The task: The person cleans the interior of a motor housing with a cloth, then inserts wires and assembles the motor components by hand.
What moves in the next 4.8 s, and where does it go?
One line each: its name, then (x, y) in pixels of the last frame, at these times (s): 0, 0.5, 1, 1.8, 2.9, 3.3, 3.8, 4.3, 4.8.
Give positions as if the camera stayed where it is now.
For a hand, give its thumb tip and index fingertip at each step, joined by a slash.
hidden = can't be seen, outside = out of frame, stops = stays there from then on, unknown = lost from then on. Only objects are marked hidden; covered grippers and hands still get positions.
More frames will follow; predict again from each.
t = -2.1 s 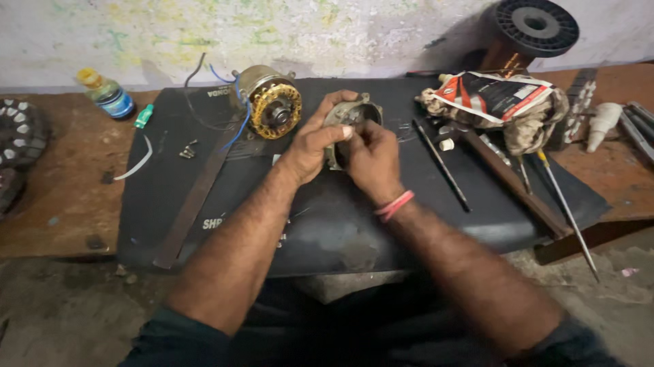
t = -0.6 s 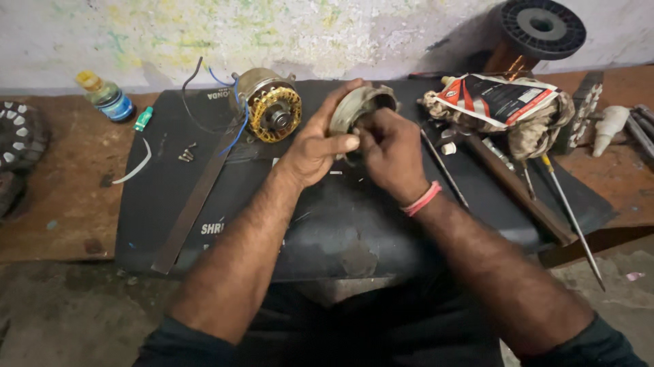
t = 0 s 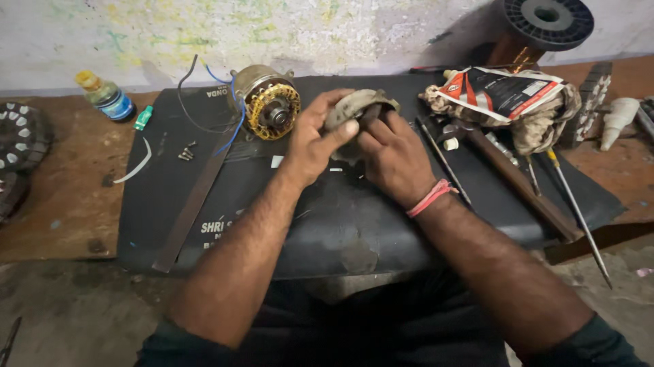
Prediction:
grey metal motor end cover: (360, 116) (356, 119) (353, 122) (354, 119) (354, 127) stops
small strip of sandpaper: (370, 115) (367, 116) (407, 111) hidden hidden hidden hidden hidden hidden
left hand: (351, 128)/(350, 97) (353, 121)/(356, 90) (347, 124)/(352, 79) (344, 118)/(352, 82) (351, 126)/(363, 92) (350, 126)/(360, 92) stops
right hand: (366, 153)/(359, 141) (361, 148)/(354, 143) (405, 109)/(408, 104) (354, 146)/(351, 137) (348, 139)/(349, 129) (353, 161)/(346, 146) (365, 149)/(354, 140) (348, 141)/(347, 130) (347, 128)/(345, 139)

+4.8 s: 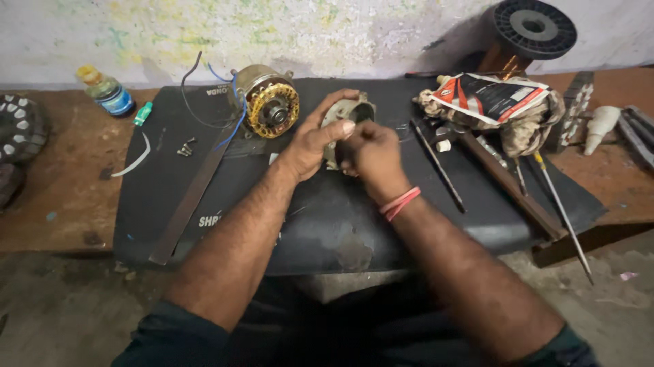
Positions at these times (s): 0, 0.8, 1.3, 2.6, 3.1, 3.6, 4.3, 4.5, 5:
small strip of sandpaper: hidden hidden hidden hidden hidden hidden (365, 127) (395, 134) (412, 112)
right hand: (346, 128)/(344, 139) (349, 142)/(346, 135) (352, 149)/(347, 139) (363, 151)/(356, 145) (357, 144)/(353, 139) (348, 141)/(346, 139) (370, 129)/(365, 129) (422, 116)/(415, 120) (400, 125)/(411, 114)

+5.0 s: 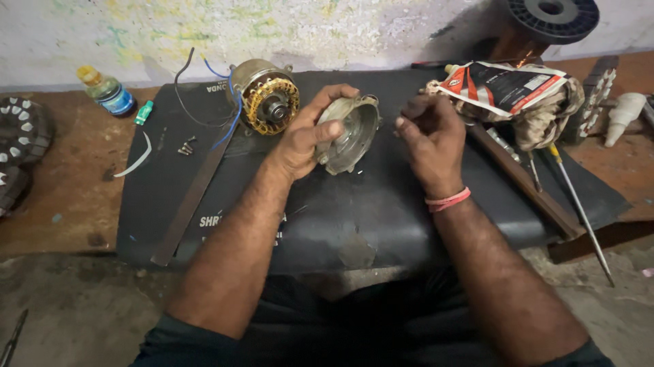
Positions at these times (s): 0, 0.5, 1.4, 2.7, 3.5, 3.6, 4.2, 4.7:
small strip of sandpaper: (414, 108) (410, 110) hidden (355, 137) (364, 169) stops
red and black grease pouch: (502, 87) (502, 87) (502, 87) (502, 87) (502, 87) (490, 92) (404, 161) (404, 161)
scissors with red and black handles: (433, 64) (433, 64) (433, 64) (433, 64) (433, 64) (433, 64) (433, 64) (420, 58)
left hand: (339, 128)/(355, 91) (348, 128)/(357, 86) (346, 114)/(361, 91) (341, 113)/(357, 87) (339, 113)/(358, 90) (339, 113)/(358, 90) (342, 112)/(358, 90) (333, 111)/(353, 91)
right hand: (401, 122)/(413, 111) (396, 129)/(401, 124) (362, 153)/(363, 150) (359, 143)/(354, 142) (533, 77)/(540, 50) (518, 93)/(528, 69) (510, 66)/(516, 57) (445, 77)/(442, 61)

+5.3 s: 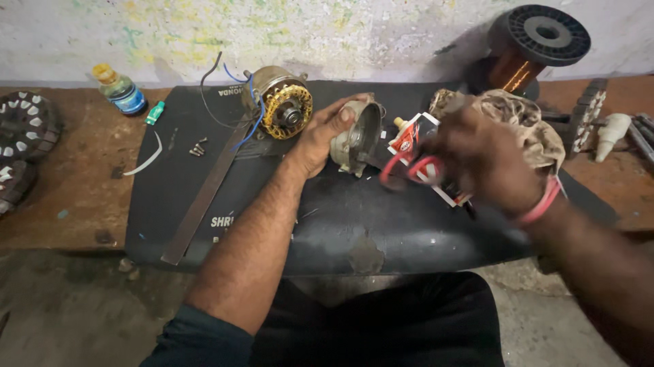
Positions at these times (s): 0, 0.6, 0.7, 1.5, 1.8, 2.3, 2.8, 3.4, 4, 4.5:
scissors with red and black handles: (424, 158) (430, 199) (430, 199) (474, 172) (469, 165) (472, 153) (476, 157) (456, 167) (458, 161) (466, 151)
left hand: (350, 113)/(368, 99) (349, 110)/(368, 100) (349, 109)/(368, 99) (358, 120)/(372, 103) (360, 119)/(374, 103) stops
right hand: (436, 143)/(426, 142) (418, 165)/(437, 149) (412, 168)/(432, 145) (385, 155)/(390, 145) (376, 153)/(385, 140) (378, 155)/(389, 138) (384, 153)/(390, 139) (378, 162)/(377, 152) (377, 155)/(379, 140) (373, 157)/(378, 146)

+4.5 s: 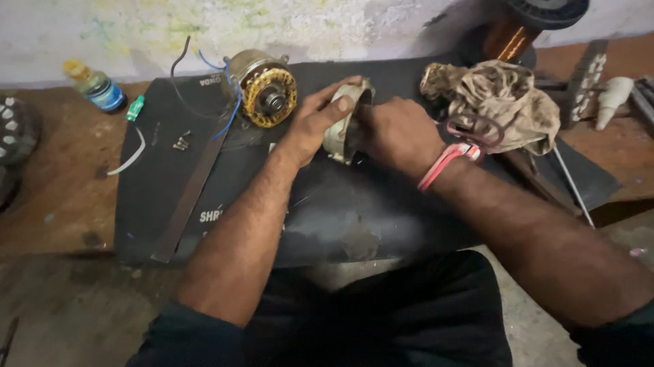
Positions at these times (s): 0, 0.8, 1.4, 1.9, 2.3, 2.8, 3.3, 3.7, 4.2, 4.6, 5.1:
small strip of sandpaper: (379, 149) (379, 149) (379, 149) (379, 149) (379, 149) (379, 149) (379, 149) (379, 149) (379, 149) (379, 149) (393, 107)
scissors with red and black handles: (450, 125) (453, 122) (463, 112) (460, 114) (457, 114) (458, 115) (453, 117) (449, 116) (436, 108) (472, 116) (472, 116)
right hand: (361, 141)/(366, 129) (360, 136)/(366, 126) (364, 128)/(367, 123) (360, 133)/(361, 123) (357, 139)/(358, 129) (358, 130)/(356, 124) (363, 137)/(369, 126) (359, 139)/(364, 139) (390, 115)/(386, 110) (390, 111)/(391, 95) (389, 118)/(391, 115)

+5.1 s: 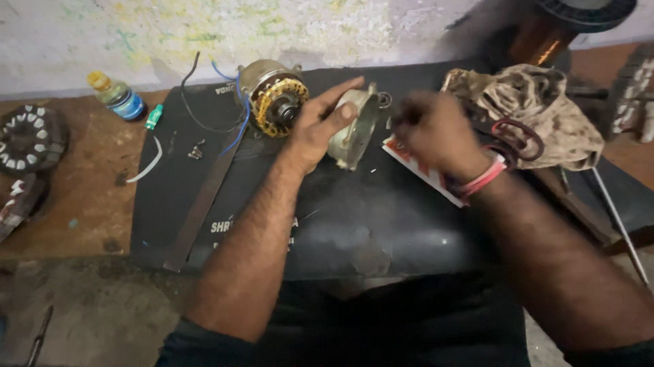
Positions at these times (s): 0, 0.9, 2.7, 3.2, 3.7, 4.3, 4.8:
small strip of sandpaper: (399, 120) (366, 114) hidden hidden hidden (375, 132) (378, 86)
red and black grease pouch: (439, 168) (439, 168) (457, 140) (518, 138) (574, 136) stops
left hand: (352, 107)/(359, 81) (346, 97)/(361, 74) (348, 104)/(342, 86) (349, 103)/(345, 83) (336, 102)/(350, 75) (337, 101)/(353, 82) (336, 99)/(353, 80)
right hand: (397, 129)/(399, 125) (365, 130)/(372, 116) (458, 102)/(448, 62) unknown

